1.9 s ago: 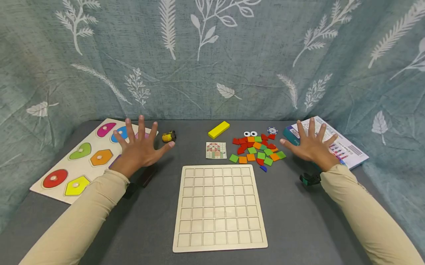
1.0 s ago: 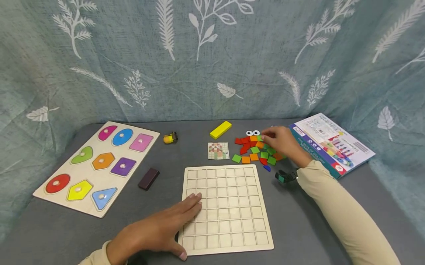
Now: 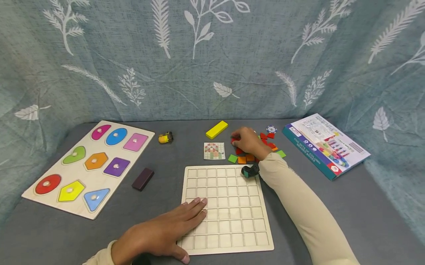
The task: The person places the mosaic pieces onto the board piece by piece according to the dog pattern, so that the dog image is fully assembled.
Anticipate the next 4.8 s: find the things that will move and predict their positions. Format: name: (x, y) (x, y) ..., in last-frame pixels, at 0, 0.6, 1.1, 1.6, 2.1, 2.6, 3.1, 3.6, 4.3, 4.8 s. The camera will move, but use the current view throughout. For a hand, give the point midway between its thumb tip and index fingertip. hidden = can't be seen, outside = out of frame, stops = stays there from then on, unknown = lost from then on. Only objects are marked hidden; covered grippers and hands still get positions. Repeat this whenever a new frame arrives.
red quarter-circle tile: (234, 141) (233, 138) (220, 158) (203, 170) stops
orange square tile: (242, 160) (242, 160) (242, 160) (242, 160) (242, 160) (242, 160) (242, 160) (241, 160) (221, 163) (212, 169)
right hand: (223, 139) (221, 140) (212, 157) (196, 168) (194, 172) (202, 162) (231, 153) (230, 157) (212, 159) (204, 165)

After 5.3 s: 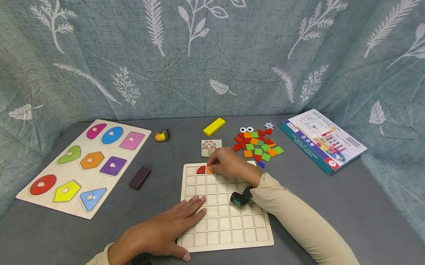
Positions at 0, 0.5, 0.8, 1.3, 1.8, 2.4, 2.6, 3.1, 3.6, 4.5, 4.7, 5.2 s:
right hand: (201, 166) (202, 167) (201, 167) (201, 166) (201, 166) (201, 165) (201, 165) (201, 166) (223, 148) (224, 147) (225, 148) (228, 146)

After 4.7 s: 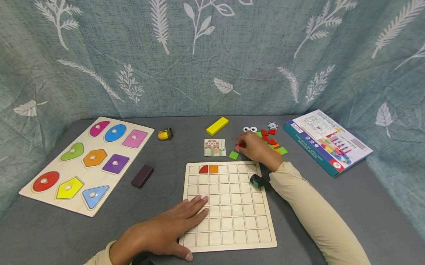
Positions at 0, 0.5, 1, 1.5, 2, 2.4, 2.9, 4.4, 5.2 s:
red quarter-circle tile: (237, 148) (242, 147) (238, 147) (229, 153) (223, 165) stops
red quarter-circle tile: (246, 145) (246, 145) (246, 145) (246, 145) (246, 145) (246, 145) (246, 145) (245, 145) (234, 145)
right hand: (228, 148) (231, 146) (229, 147) (221, 152) (214, 163) (213, 164) (213, 168) (234, 143) (222, 144)

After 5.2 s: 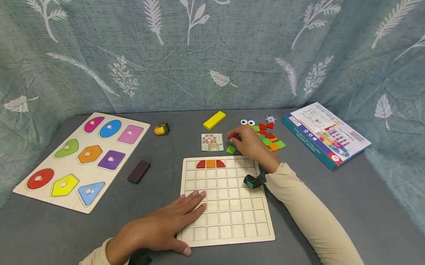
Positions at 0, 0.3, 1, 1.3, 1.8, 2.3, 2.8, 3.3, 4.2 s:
red quarter-circle tile: (231, 139) (221, 145) (200, 166) (191, 174) stops
right hand: (219, 138) (211, 145) (192, 162) (185, 171) (181, 172) (181, 172) (185, 166) (206, 151) (221, 148)

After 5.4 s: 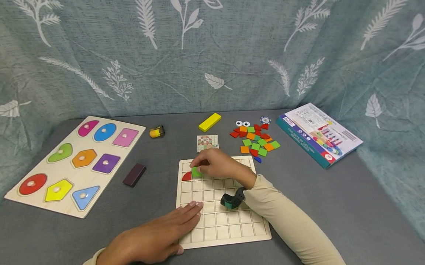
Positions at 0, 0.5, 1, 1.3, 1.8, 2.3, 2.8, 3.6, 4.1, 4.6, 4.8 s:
green square tile: (197, 172) (187, 180) (186, 187) stops
red quarter-circle tile: (242, 135) (242, 135) (242, 135) (242, 135) (242, 135) (242, 135) (242, 135) (238, 136) (219, 155) (199, 169) (194, 176)
right hand: (187, 168) (177, 176) (177, 182) (181, 175) (207, 148) (230, 133) (232, 134) (228, 135) (210, 151) (193, 165) (187, 172)

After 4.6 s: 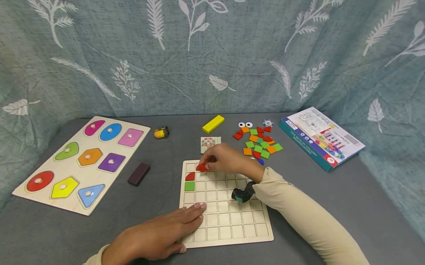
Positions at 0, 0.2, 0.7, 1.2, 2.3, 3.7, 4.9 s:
red quarter-circle tile: (203, 168) (198, 175) (188, 193) (188, 197) stops
right hand: (196, 165) (191, 171) (181, 187) (181, 191) (175, 194) (226, 130) (238, 126)

